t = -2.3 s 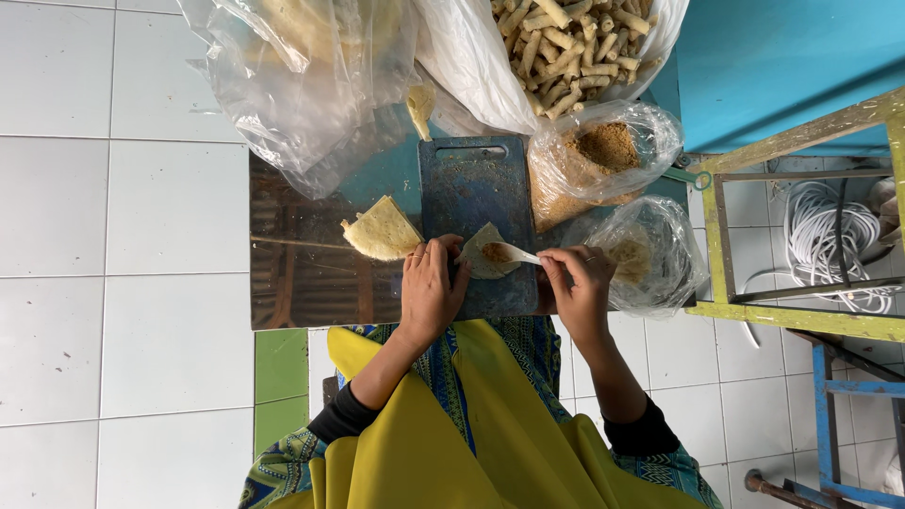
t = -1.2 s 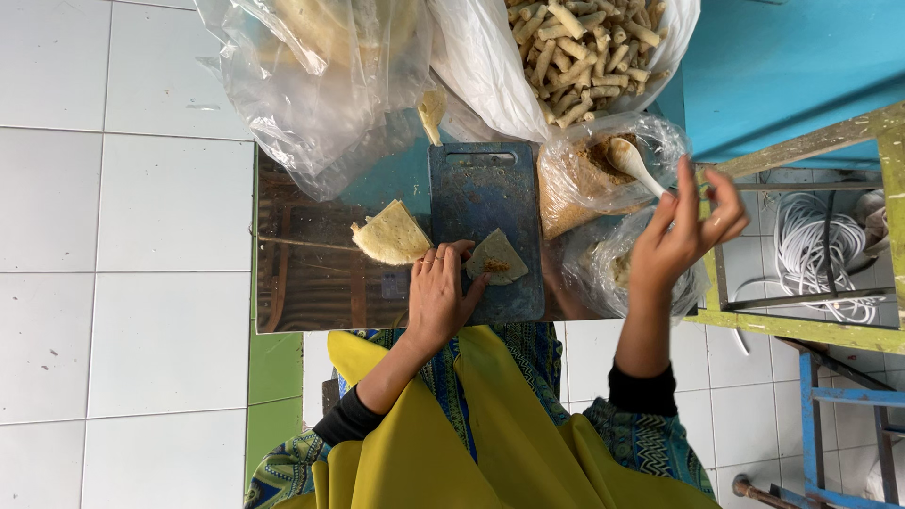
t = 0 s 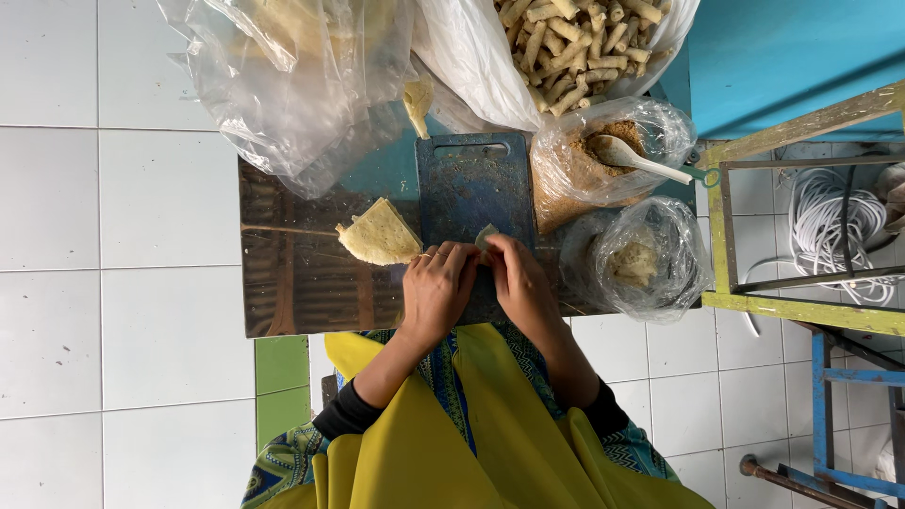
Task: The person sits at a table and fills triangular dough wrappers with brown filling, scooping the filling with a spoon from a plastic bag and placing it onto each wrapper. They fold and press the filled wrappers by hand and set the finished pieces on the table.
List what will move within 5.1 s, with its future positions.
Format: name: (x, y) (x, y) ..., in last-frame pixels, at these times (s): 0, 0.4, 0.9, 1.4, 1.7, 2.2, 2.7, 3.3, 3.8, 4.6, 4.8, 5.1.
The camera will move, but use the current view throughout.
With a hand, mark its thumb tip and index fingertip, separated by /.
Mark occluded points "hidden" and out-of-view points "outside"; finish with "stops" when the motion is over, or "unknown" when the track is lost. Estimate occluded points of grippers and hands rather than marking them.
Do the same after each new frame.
triangular dough wrapper: (486, 246) (486, 248) (487, 243) (489, 236) (487, 229) (510, 196) hidden hidden hidden hidden hidden hidden
triangular dough wrapper: hidden hidden hidden hidden hidden hidden hidden (407, 218) (502, 188) (485, 258) (487, 248) (487, 249)
left hand: (474, 257)/(471, 253) (471, 275)/(474, 256) (477, 246)/(468, 245) (480, 234)/(467, 231) (465, 251)/(461, 236) (370, 241)/(341, 229) (357, 238)/(360, 228) (392, 245)/(356, 223) (386, 250)/(390, 235) (501, 328)/(507, 272) (500, 317)/(499, 250) (499, 317)/(496, 250)
right hand: (491, 258)/(490, 237) (497, 267)/(498, 254) (501, 253)/(496, 246) (496, 244)/(499, 233) (509, 255)/(500, 220) (519, 212)/(536, 202) (395, 260)/(400, 235) (417, 214)/(410, 214) (517, 202)/(514, 197) (644, 281)/(629, 254) (636, 283)/(619, 253) (625, 292)/(611, 270)

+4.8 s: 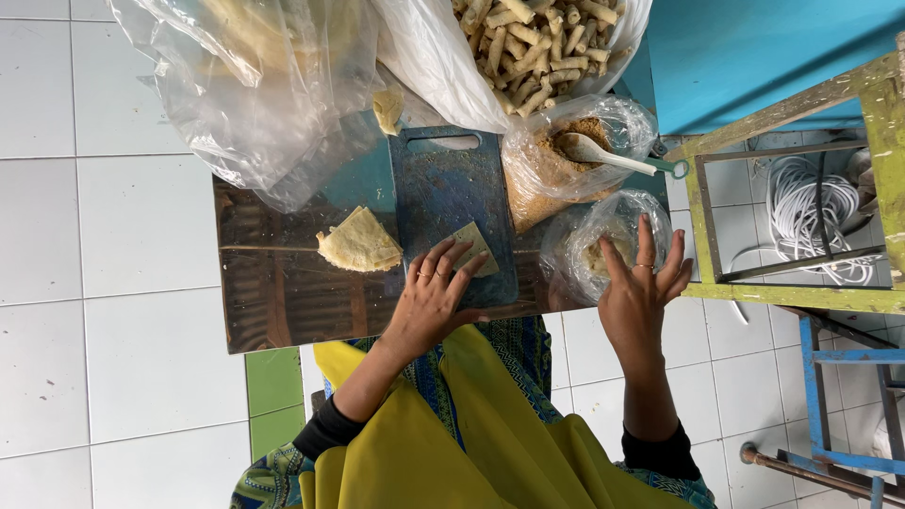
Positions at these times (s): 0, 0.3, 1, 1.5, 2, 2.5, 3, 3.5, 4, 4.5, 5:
left hand: (489, 319)/(483, 253) (488, 320)/(479, 253) (487, 318)/(479, 252) (486, 316)/(475, 249) (483, 306)/(462, 252) (461, 250)/(445, 247) (463, 244)/(444, 227) (459, 246)/(444, 227) (458, 247)/(444, 226) (458, 247)/(444, 226) (471, 233)/(464, 214)
right hand: (620, 277)/(601, 248) (610, 286)/(595, 266) (585, 289)/(596, 264) (570, 246)/(581, 239) (562, 283)/(593, 255) (489, 247)/(474, 227) (509, 246)/(483, 224) (514, 252)/(488, 225) (509, 250)/(484, 216) (493, 280)/(482, 242) (609, 156)/(621, 139)

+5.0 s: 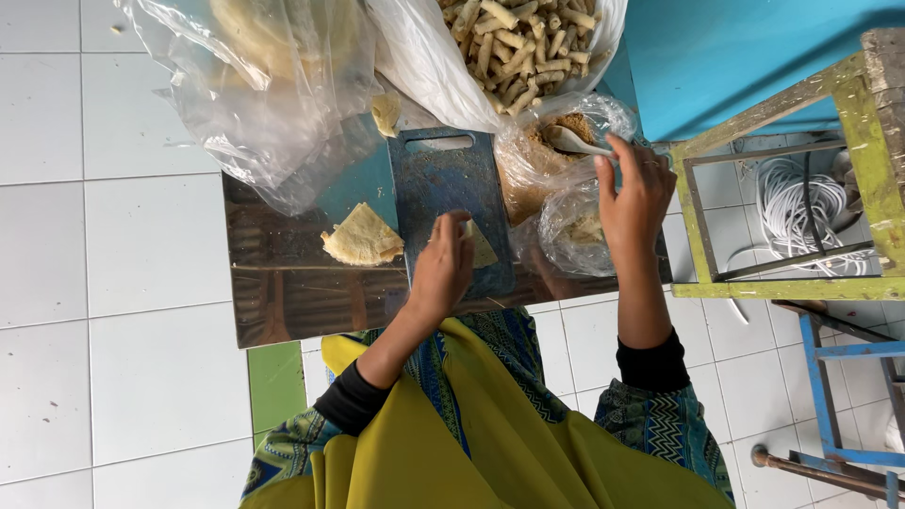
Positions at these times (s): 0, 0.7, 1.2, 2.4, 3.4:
white plastic spoon: (580, 144) (574, 147) (577, 146) (486, 252) (502, 253)
left hand: (469, 235)/(462, 216) (439, 254)/(433, 238) (442, 252)/(436, 231) (466, 270)/(442, 233) (445, 253)/(436, 234)
right hand: (598, 156)/(608, 139) (597, 165)/(607, 154) (602, 162)/(609, 148) (524, 268)/(523, 257) (539, 264)/(538, 254)

